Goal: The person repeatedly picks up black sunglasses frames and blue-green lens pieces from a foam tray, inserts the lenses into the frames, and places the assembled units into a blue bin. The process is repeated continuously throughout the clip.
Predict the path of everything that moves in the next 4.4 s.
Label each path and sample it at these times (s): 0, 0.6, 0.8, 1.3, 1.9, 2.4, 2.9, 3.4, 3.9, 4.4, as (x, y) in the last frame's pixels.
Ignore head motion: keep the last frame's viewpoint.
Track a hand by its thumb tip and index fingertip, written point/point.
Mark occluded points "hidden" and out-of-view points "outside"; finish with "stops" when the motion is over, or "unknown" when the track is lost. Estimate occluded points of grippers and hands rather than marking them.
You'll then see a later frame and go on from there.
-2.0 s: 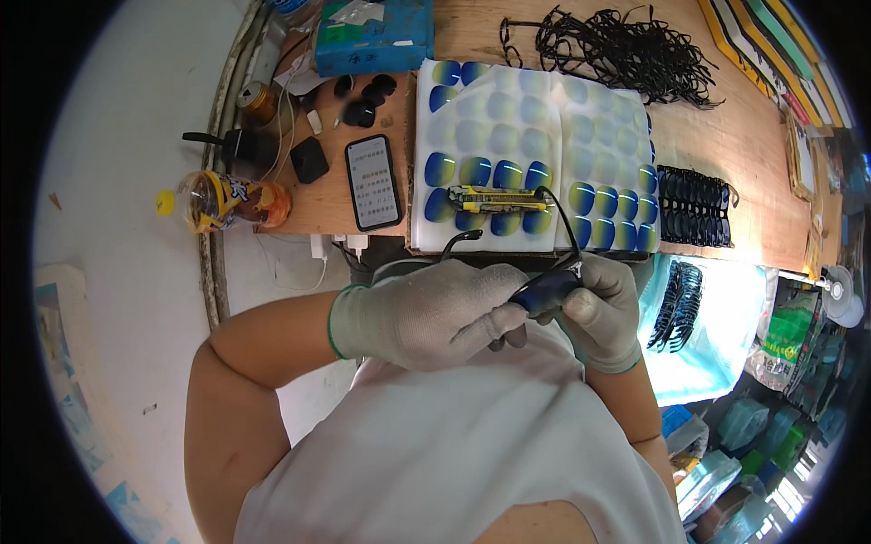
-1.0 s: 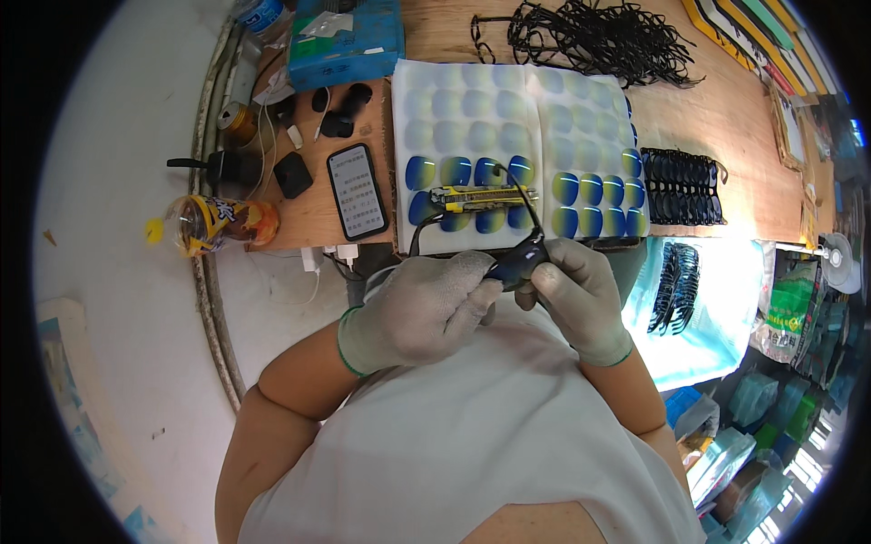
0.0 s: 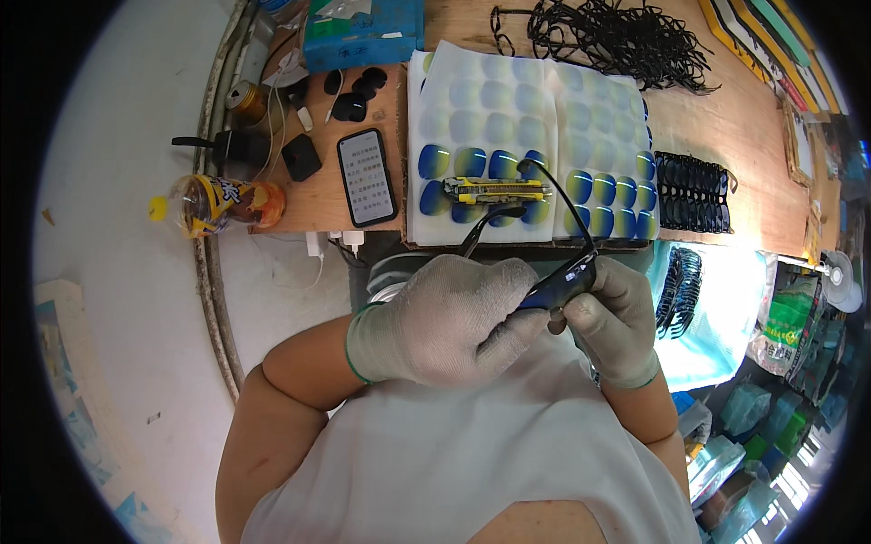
black sunglasses frame: (528, 296) (549, 277) (575, 270) (663, 296) (702, 247) (600, 246) (562, 267) (564, 283) (580, 287) (586, 269)
blue-green lens: (555, 288) (568, 268) (584, 267) (617, 307) (665, 270) (582, 284) hidden hidden hidden hidden
blue-green lens: (645, 165) (645, 165) (645, 165) (645, 165) (644, 161) (571, 246) (541, 262) (560, 281) (579, 285) (583, 266)
left hand: (544, 321)/(540, 305) (549, 301)/(547, 258) (559, 300)/(563, 259) (612, 299)/(610, 279) (644, 169)/(635, 155) (553, 253)/(556, 231) (525, 262)/(536, 250) (552, 290)/(555, 280) (577, 307)/(581, 293) (568, 276)/(580, 270)
right hand: (568, 301)/(556, 307) (561, 289)/(565, 294) (577, 296)/(583, 269) (618, 320)/(630, 303) (658, 284)/(693, 228) (569, 285)/(576, 250) (554, 288)/(526, 279) (568, 299)/(545, 302) (582, 303)/(565, 304) (577, 288)/(565, 279)

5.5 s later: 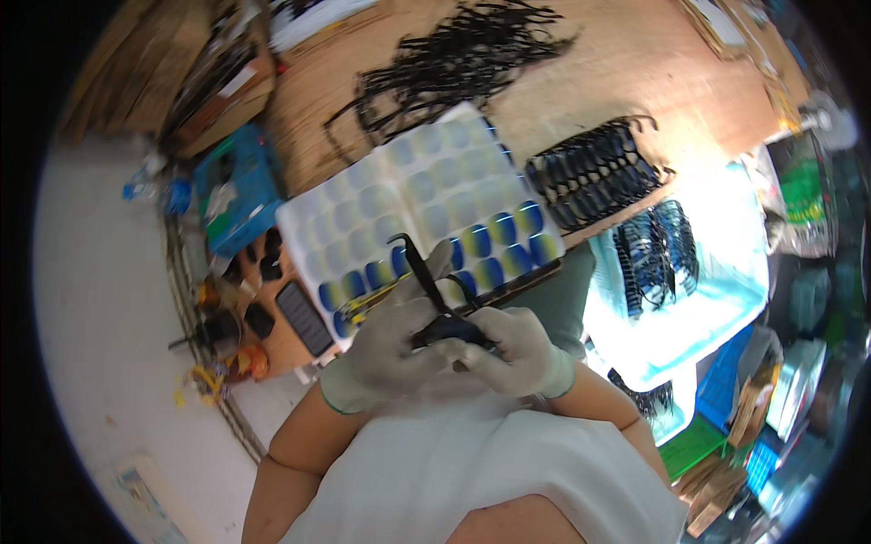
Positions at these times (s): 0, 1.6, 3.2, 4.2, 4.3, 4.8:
black sunglasses frame: (449, 330) (633, 159) stops
black sunglasses frame: (338, 136) (320, 311) (398, 398) (377, 381) (376, 385) (376, 394)
blue-green lens: (404, 260) (404, 260) (434, 377) (404, 366) stops
left hand: (459, 352)/(460, 304) (321, 319)/(314, 304) (395, 412)/(403, 404) (373, 396)/(380, 401) (370, 398)/(379, 405) (372, 414)/(374, 411)
right hand: (469, 352)/(469, 343) (437, 244)/(441, 227) (432, 393)/(437, 386) (411, 376)/(415, 386) (411, 385)/(414, 392) (398, 390)/(406, 391)

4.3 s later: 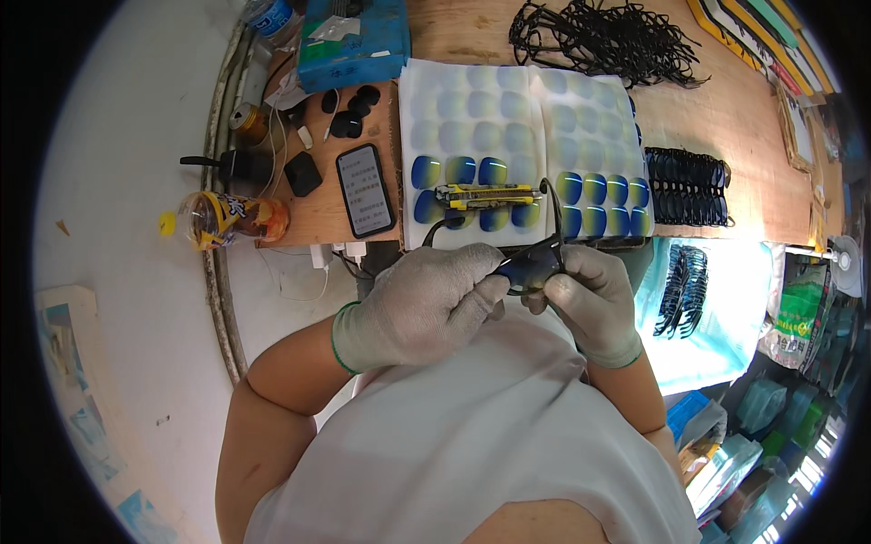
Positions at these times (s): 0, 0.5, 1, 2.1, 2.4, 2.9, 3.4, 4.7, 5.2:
black sunglasses frame: (501, 271) (510, 279) (527, 251) (629, 241) (621, 241) (573, 252) (541, 269) (536, 276) (562, 262)
blue-green lens: (529, 268) (534, 267) (551, 243) (611, 274) (604, 271) (559, 284) hidden hidden hidden
blue-green lens: (569, 188) (569, 188) (569, 188) (566, 190) (576, 191) (564, 239) (538, 262) (542, 275) (568, 260)
left hand: (500, 282)/(497, 296) (514, 298)/(510, 297) (516, 272)/(522, 234) (566, 202)/(554, 175) (574, 202)/(564, 179) (548, 245)/(542, 228) (524, 261)/(534, 258) (522, 283)/(544, 277) (551, 281)/(554, 256)
right hand: (548, 281)/(538, 293) (538, 281)/(531, 290) (542, 269)/(555, 268) (612, 286)/(635, 216) (611, 281)/(623, 228) (564, 269)/(559, 253) (553, 285)/(529, 288) (554, 289)/(546, 302) (562, 280)/(557, 272)

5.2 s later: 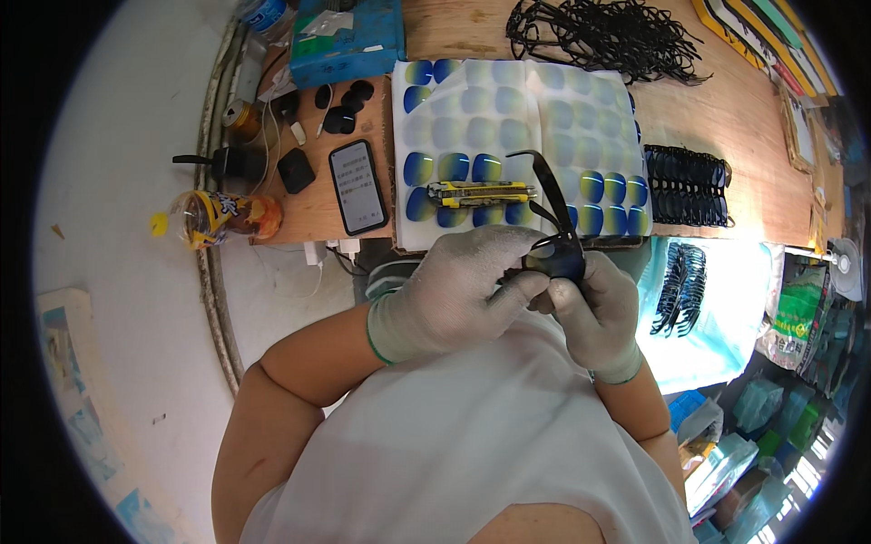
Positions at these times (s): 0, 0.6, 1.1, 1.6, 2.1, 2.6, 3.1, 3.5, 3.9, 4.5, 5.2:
black sunglasses frame: (555, 264) (579, 263) (722, 200) (727, 195) stops
black sunglasses frame: (519, 30) (519, 30) (491, 27) outside (493, 231) (552, 259) (553, 250) (549, 278) (531, 279) (531, 264) (552, 275)
blue-green lens: (561, 262) (596, 256) hidden hidden hidden hidden hidden hidden hidden hidden hidden
blue-green lens: (486, 167) (486, 167) (486, 167) (486, 167) (486, 167) (497, 162) (574, 254) (572, 286) (564, 278) (557, 265) (581, 281)
left hand: (543, 284)/(546, 258) (581, 277)/(586, 247) (489, 20)/(476, 30) outside (488, 239)/(496, 208) (542, 285)/(553, 260) (532, 269)/(544, 253) (549, 309)/(542, 309) (537, 298)/(545, 306) (534, 283)/(530, 294) (553, 300)/(544, 294)
right hand: (555, 283)/(549, 274) (594, 278)/(599, 269) (735, 187)/(729, 193) (735, 182)/(735, 181) (488, 172)/(502, 167) (502, 170)/(514, 158) (582, 268)/(600, 235) (602, 291)/(572, 279) (586, 288)/(564, 283) (572, 272)/(563, 277) (593, 304)/(577, 292)

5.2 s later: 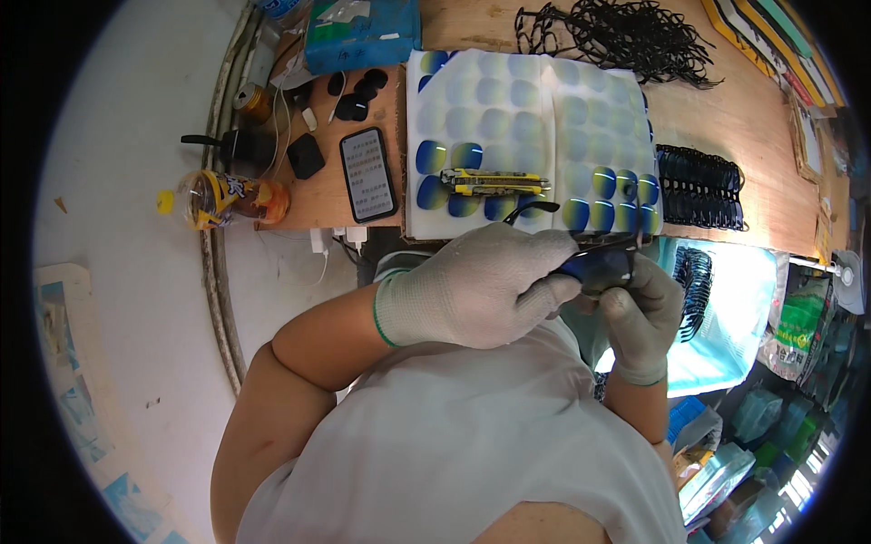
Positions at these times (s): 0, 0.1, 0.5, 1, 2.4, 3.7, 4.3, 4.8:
black sunglasses frame: (565, 265) (583, 282) (524, 282) (500, 242) (735, 287) (518, 268) (514, 234) (505, 249)
blue-green lens: (596, 269) (611, 283) (552, 290) (500, 245) (737, 289) hidden hidden hidden
blue-green lens: (603, 182) (603, 182) (603, 182) (603, 182) (600, 183) (524, 265) (518, 227) (509, 248)
left hand: (566, 289)/(557, 282) (573, 298)/(566, 284) (520, 309)/(528, 296) (497, 287)/(489, 263) (599, 198)/(591, 169) (500, 277)/(519, 264) (491, 245)/(516, 231) (488, 255)/(504, 257)
right hand: (607, 294)/(590, 283) (615, 308)/(607, 297) (561, 318)/(568, 304) (536, 273)/(541, 273) (735, 315)/(740, 272) (533, 292)/(506, 285) (540, 240)/(530, 259) (526, 269)/(510, 271)

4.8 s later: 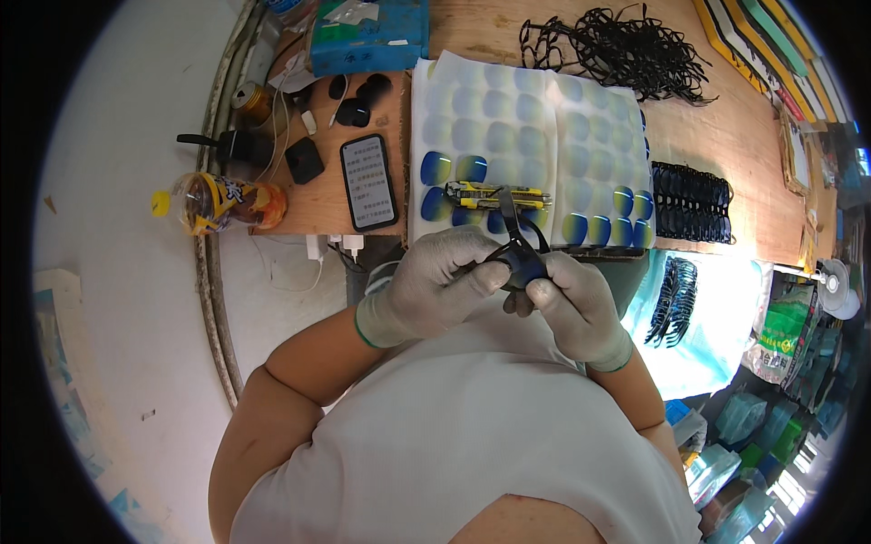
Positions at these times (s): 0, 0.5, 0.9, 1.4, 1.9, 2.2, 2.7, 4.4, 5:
black sunglasses frame: (517, 267) (518, 261) (532, 257) (552, 255) (562, 255) (618, 238) (720, 219) (732, 212) (732, 212)
black sunglasses frame: (532, 44) (532, 44) (532, 44) (532, 44) (532, 44) (532, 44) (532, 44) (526, 224) (538, 260)
blue-green lens: (521, 265) (525, 253) (539, 252) (561, 257) (573, 253) (636, 234) hidden hidden hidden
blue-green lens: (470, 169) (470, 169) (470, 169) (470, 169) (470, 169) (470, 169) hidden (577, 242) (569, 255)
left hand: (505, 274)/(517, 275) (501, 272)/(523, 262) (518, 271)/(531, 260) (541, 270)/(548, 264) (543, 276)/(548, 260) (593, 249)/(593, 234) (567, 189)/(574, 173) (522, 243)/(526, 231) (548, 274)/(536, 266)
right hand: (536, 285)/(519, 287) (529, 272)/(517, 285) (536, 276)/(530, 281) (553, 274)/(549, 276) (550, 279)/(553, 280) (575, 266)/(589, 268) (728, 201)/(724, 208) (583, 251)/(588, 215) (586, 265)/(577, 245)

